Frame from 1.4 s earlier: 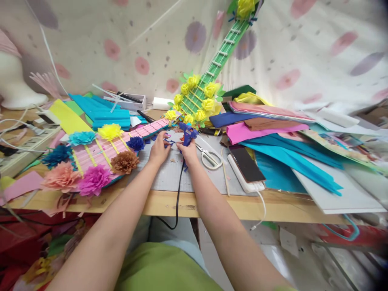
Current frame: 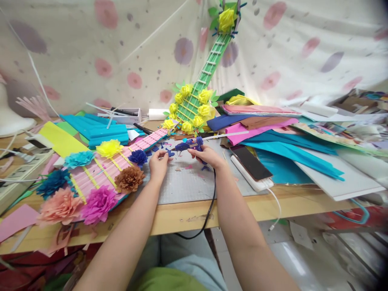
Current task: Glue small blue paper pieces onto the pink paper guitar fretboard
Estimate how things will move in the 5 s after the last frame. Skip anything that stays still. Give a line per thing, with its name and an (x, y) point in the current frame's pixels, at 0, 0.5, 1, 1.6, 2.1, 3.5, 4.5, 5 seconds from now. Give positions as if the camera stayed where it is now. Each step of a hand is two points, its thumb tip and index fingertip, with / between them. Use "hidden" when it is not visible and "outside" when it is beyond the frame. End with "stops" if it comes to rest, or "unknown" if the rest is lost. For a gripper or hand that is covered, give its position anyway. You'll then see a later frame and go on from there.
small blue paper piece: (169, 153) (169, 154) (170, 154) (171, 153) (149, 129) (156, 154) (165, 159) (157, 168)
left hand: (168, 153)/(167, 153) (167, 153)/(166, 154) (168, 153)/(167, 154) (172, 152)/(171, 152) (157, 130)/(151, 124) (158, 154)/(148, 149) (144, 165)/(152, 146) (142, 160)/(152, 145)
right hand: (187, 150)/(194, 156) (186, 152)/(193, 158) (185, 152)/(193, 157) (186, 143)/(189, 149) (181, 147)/(185, 148) (156, 156)/(160, 155) (163, 162)/(169, 157) (155, 169)/(162, 161)

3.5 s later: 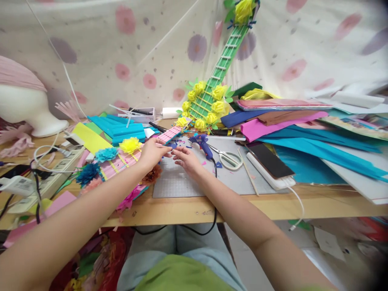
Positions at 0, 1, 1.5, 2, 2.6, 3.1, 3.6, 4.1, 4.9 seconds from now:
small blue paper piece: (172, 150) (180, 155) (173, 163) (158, 161) (158, 160) (159, 159) (162, 158) (164, 158) hidden
left hand: (174, 150)/(165, 145) (160, 160)/(168, 143) (158, 156)/(167, 142) (158, 155)/(163, 141) (155, 155)/(160, 141) (151, 161)/(158, 143) (155, 161)/(162, 141) (156, 161)/(164, 143) (150, 139)/(154, 129)
right hand: (173, 152)/(176, 151) (178, 157)/(184, 153) (171, 164)/(177, 157) (157, 164)/(159, 161) (157, 162)/(156, 160) (159, 157)/(157, 154) (164, 158)/(161, 153) (166, 158)/(163, 154) (190, 153)/(188, 149)

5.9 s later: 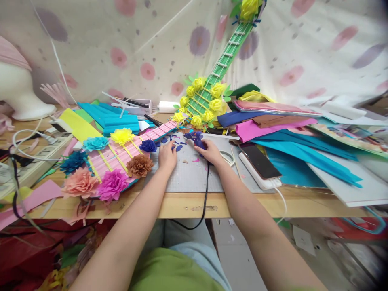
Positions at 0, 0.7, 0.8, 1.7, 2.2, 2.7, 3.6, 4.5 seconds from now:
left hand: (176, 149)/(176, 142) (180, 151)/(176, 141) (181, 151)/(175, 140) (178, 148)/(177, 142) (179, 147)/(179, 147) (178, 147)/(181, 149) (174, 146)/(176, 149) (174, 146)/(176, 148)
right hand: (194, 147)/(198, 144) (195, 148)/(198, 143) (195, 148)/(199, 142) (195, 148)/(199, 142) (195, 148)/(199, 142) (192, 145)/(197, 140) (193, 145)/(198, 153) (192, 146)/(200, 153)

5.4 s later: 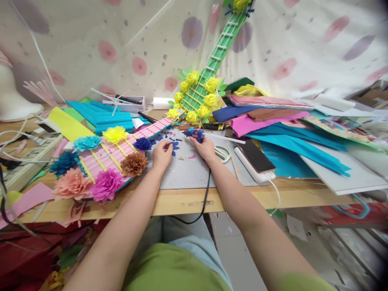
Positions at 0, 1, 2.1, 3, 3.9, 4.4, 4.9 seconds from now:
small blue paper piece: (174, 145) (178, 149) (179, 148) (165, 148) (149, 149) stops
left hand: (171, 145)/(172, 145) (177, 152)/(178, 150) (171, 141)/(171, 130) (148, 148)/(149, 149) (146, 145)/(147, 145) stops
right hand: (191, 137)/(194, 140) (182, 150)/(179, 149) (182, 147)/(187, 142) (167, 147)/(174, 141) (150, 150)/(156, 146) (148, 149)/(155, 144) (148, 152)/(155, 146)

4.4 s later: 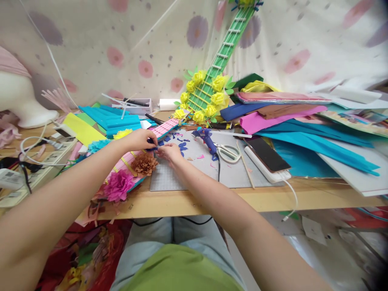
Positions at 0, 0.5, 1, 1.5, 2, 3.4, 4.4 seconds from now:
small blue paper piece: hidden hidden hidden hidden hidden (181, 147) (189, 151)
left hand: (156, 146)/(156, 146) (155, 146)/(156, 146) (153, 145)/(156, 145) (155, 126)/(157, 112) (182, 154)/(178, 150) (183, 154)/(176, 144) (190, 150)/(185, 149)
right hand: (157, 150)/(164, 145) (158, 153)/(164, 147) (153, 150)/(159, 144) (173, 139)/(180, 134) (201, 151)/(206, 151) (205, 141)/(214, 140) (191, 152)/(190, 147)

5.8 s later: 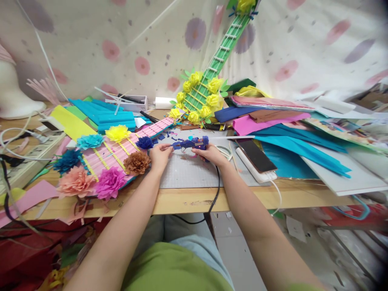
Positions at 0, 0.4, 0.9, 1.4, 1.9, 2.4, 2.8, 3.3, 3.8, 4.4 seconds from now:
blue hot glue gun: (194, 143) (194, 143) (194, 143) (201, 136) stops
small blue paper piece: (175, 147) (175, 146) (175, 146) (176, 144) (171, 144) (178, 144) (182, 144) (178, 148) (168, 149) (150, 149)
left hand: (173, 147)/(171, 146) (174, 147)/(172, 146) (174, 148)/(172, 146) (176, 147)/(174, 144) (168, 142)/(164, 141) (176, 144)/(175, 142) (179, 148)/(178, 145) (167, 135)/(170, 125) (151, 151)/(158, 137) (148, 145)/(150, 130)
right hand: (191, 150)/(198, 154) (191, 150)/(194, 152) (191, 150)/(195, 152) (195, 140)/(199, 141) (199, 143)/(208, 145) (176, 149)/(180, 144) (183, 144)/(186, 144) (176, 150)/(184, 146) (166, 154)/(172, 146) (150, 154)/(153, 148)

